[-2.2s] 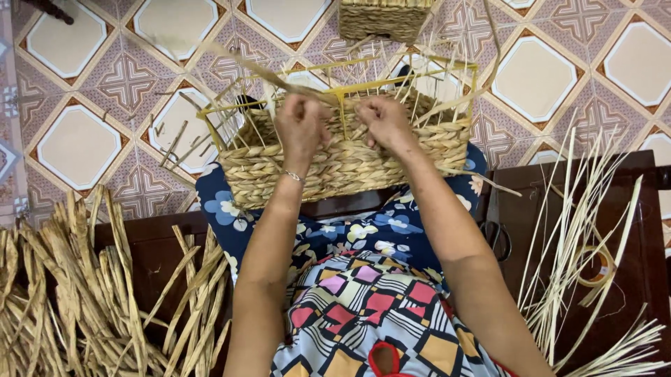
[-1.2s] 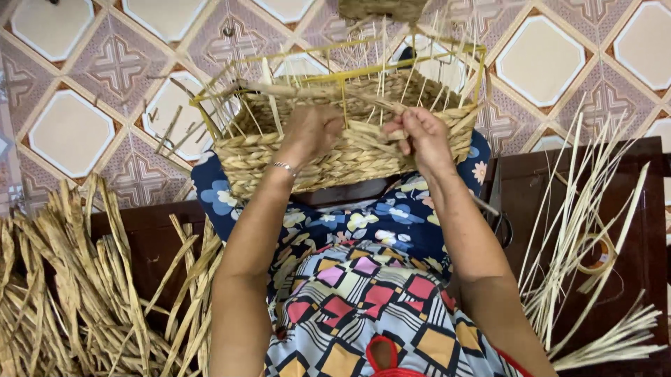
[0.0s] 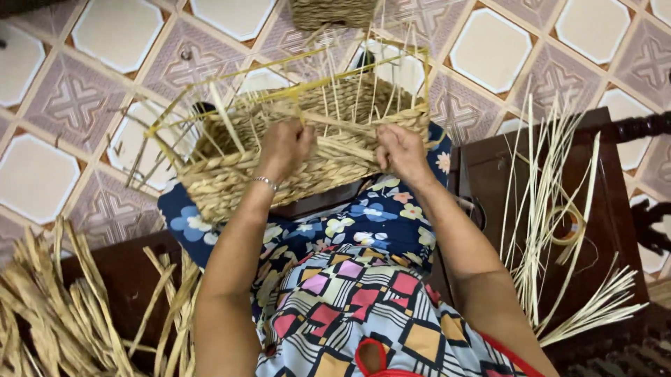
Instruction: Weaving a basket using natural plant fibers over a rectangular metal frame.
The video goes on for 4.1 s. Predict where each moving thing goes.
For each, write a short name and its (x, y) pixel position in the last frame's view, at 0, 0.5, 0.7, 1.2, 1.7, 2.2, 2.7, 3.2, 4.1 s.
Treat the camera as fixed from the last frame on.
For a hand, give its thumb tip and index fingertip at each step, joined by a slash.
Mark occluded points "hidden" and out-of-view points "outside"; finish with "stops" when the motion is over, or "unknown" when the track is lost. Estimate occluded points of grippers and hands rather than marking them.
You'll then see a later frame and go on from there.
long dried fiber strand: (335, 124) (450, 134) (444, 129) (444, 147) (454, 157) (434, 183) (388, 175) (407, 171) (454, 95)
shorter dried fiber strand: (351, 150) (391, 163) (395, 158) (426, 152) (407, 103) (427, 106) (428, 140) (398, 124) (403, 158)
left hand: (313, 129)/(306, 138) (310, 130)/(298, 130) (303, 109)/(301, 115) (319, 139)/(313, 144) (336, 162)/(325, 154) (326, 149)/(320, 141) (322, 130)/(317, 122) (319, 135)/(327, 120) (344, 141)/(336, 131)
right hand: (379, 134)/(374, 142) (471, 125)/(460, 120) (395, 155)/(400, 146) (357, 155)/(365, 148) (340, 114)/(336, 114) (336, 138)/(351, 130) (350, 140)/(359, 140) (414, 115)/(429, 102) (366, 124)/(375, 126)

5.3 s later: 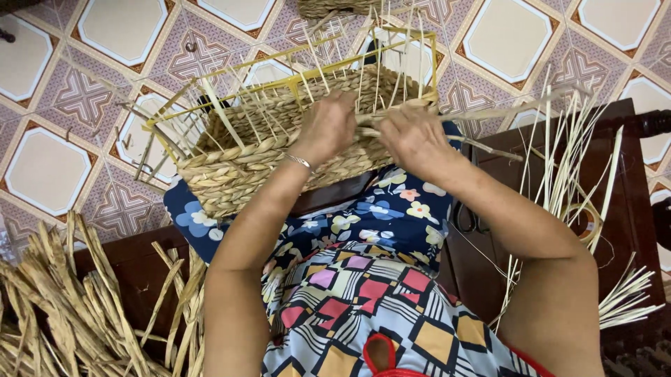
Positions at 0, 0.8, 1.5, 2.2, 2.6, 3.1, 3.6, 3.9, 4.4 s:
long dried fiber strand: (472, 115) (451, 143) (486, 150) (496, 150) (499, 85) (409, 98) (471, 87) (462, 121) (474, 85)
shorter dried fiber strand: (446, 137) (394, 105) (432, 89) (421, 110) (456, 125) (436, 144) (406, 137) (403, 138) (421, 135)
left hand: (346, 117)/(351, 101) (375, 134)/(364, 107) (358, 127)/(353, 120) (352, 104)/(354, 86) (362, 135)/(377, 104) (369, 122)/(372, 91) (370, 120)/(369, 115) (366, 105)/(361, 105) (359, 107)/(371, 97)
right hand: (382, 133)/(383, 125) (383, 105)/(394, 113) (367, 113)/(393, 105) (400, 134)/(423, 119) (399, 106)/(412, 100) (410, 90)/(418, 102) (376, 113)/(401, 103) (384, 121)/(404, 130) (401, 139)/(410, 126)

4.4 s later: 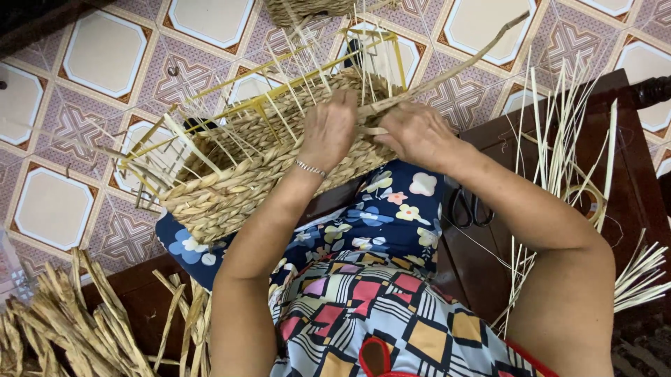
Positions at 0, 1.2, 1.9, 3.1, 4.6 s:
long dried fiber strand: (446, 75) (449, 71) (409, 117) (400, 110) (425, 152)
shorter dried fiber strand: (398, 133) (406, 108) (389, 103) (381, 115) (389, 121)
left hand: (335, 112)/(345, 101) (358, 116)/(360, 111) (338, 90)/(345, 109) (346, 103)/(339, 91) (357, 134)/(352, 117)
right hand: (378, 139)/(386, 125) (388, 102)/(392, 101) (387, 99)/(396, 106) (379, 111)/(398, 100) (390, 116)/(400, 122)

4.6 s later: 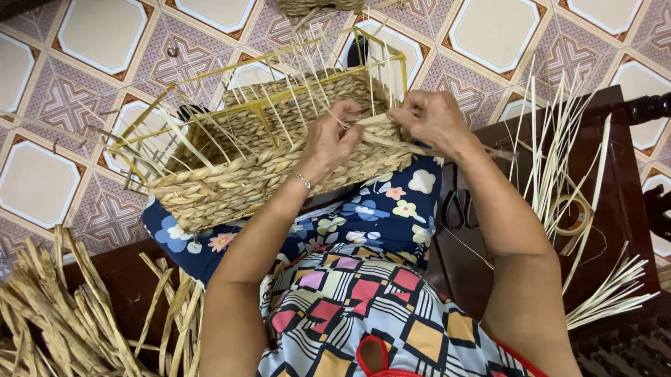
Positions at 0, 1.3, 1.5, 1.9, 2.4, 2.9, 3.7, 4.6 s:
partly woven basket on yellow metal frame: (273, 136) (280, 142) (283, 140) (276, 142) (272, 141) (296, 136) (302, 125) (254, 131)
long dried fiber strand: (425, 151) (412, 144) (410, 149) (410, 149) (410, 149) (410, 149) (410, 149) (387, 161)
shorter dried fiber strand: (393, 117) (400, 119) (396, 112) (404, 112) (396, 124) (413, 123) (398, 122) (376, 124)
thick dried fiber strand: hidden hidden hidden hidden hidden hidden (178, 290) (415, 160)
left hand: (360, 128)/(356, 110) (368, 119)/(362, 126) (333, 136)/(332, 119) (152, 185)/(131, 183) (140, 155)/(150, 148) (168, 153)/(166, 142) (171, 282)/(175, 284) (336, 133)/(338, 127)
right hand: (395, 111)/(403, 119) (396, 118)/(415, 121) (399, 104)/(419, 112) (403, 102)/(420, 113) (393, 116)/(408, 130) (415, 116)/(421, 123) (410, 122)/(420, 130) (461, 106)/(448, 109)

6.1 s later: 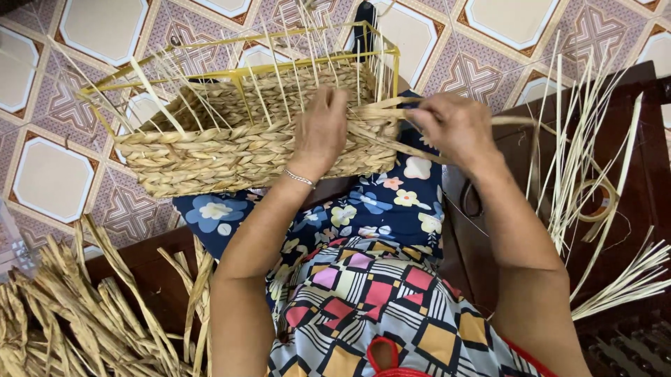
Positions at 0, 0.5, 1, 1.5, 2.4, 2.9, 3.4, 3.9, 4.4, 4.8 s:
thick dried fiber strand: (461, 117) (449, 140) (415, 172) (415, 171) (419, 144) (426, 173) (429, 166) (434, 165) (454, 103) (454, 83)
left hand: (341, 108)/(344, 97) (345, 117)/(361, 108) (370, 121)/(362, 124) (358, 127)/(353, 121) (357, 106)/(373, 96) (390, 137)/(366, 127) (374, 125)/(366, 119) (373, 94)/(364, 92) (370, 95)/(353, 54) (393, 109)/(389, 80)
right hand: (411, 113)/(420, 112) (400, 141)/(407, 133) (394, 93)/(401, 98) (378, 105)/(404, 96) (396, 145)/(401, 130) (408, 95)/(403, 87) (380, 116)/(399, 84) (400, 110)/(408, 106) (401, 99)/(402, 99) (399, 101)/(400, 97)

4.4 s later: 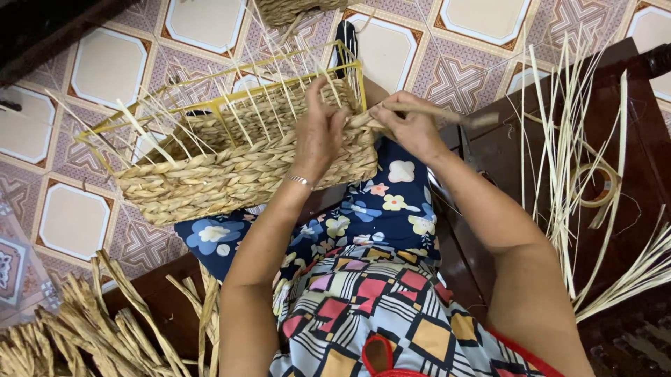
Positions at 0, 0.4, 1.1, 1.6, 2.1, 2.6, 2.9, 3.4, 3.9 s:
partly woven basket on yellow metal frame: (237, 141) (234, 142) (238, 144) (236, 137) (230, 134) (227, 133) (248, 144) (286, 133) (312, 132)
thick dried fiber strand: (425, 109) (422, 90) (344, 59) (385, 100) (397, 106) (393, 100) (366, 91) (330, 170) (298, 182)
left hand: (345, 111)/(321, 77) (367, 122)/(359, 96) (364, 110)/(354, 118) (367, 103)/(357, 111) (369, 91)/(361, 99) (368, 110)/(364, 108) (322, 99)/(323, 93) (230, 165)/(232, 152) (243, 177)/(242, 171)
right hand: (374, 111)/(376, 111) (374, 114)/(375, 110) (359, 88)/(347, 77) (387, 87)/(380, 99) (405, 86)/(385, 99) (424, 71)/(387, 78) (395, 66)/(390, 75) (402, 99)/(407, 63) (398, 140)/(419, 98)

